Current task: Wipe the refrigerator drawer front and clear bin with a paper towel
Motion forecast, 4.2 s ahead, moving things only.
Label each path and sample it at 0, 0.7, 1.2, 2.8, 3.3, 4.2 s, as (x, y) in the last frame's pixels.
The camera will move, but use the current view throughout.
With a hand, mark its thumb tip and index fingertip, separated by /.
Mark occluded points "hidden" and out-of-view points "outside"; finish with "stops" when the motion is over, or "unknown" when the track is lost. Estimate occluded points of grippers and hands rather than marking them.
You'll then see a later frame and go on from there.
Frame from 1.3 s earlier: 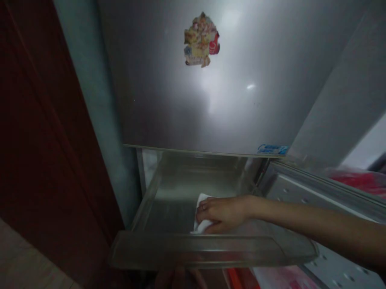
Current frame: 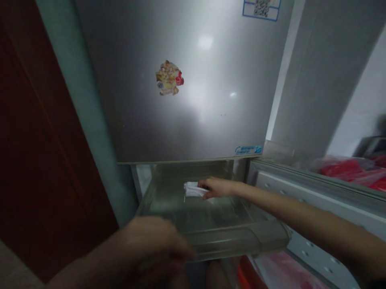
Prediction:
white paper towel: (195, 190) (210, 189) (207, 184) (237, 214) (220, 172) (239, 217)
left hand: (193, 236)/(199, 230) (200, 191)/(202, 192) (200, 182)/(208, 182) (237, 211)/(240, 217) (221, 168)/(224, 171) (234, 226)/(248, 229)
right hand: (203, 200)/(198, 191) (219, 190)/(215, 187) (266, 234)/(259, 217) (272, 239)/(260, 233) unknown

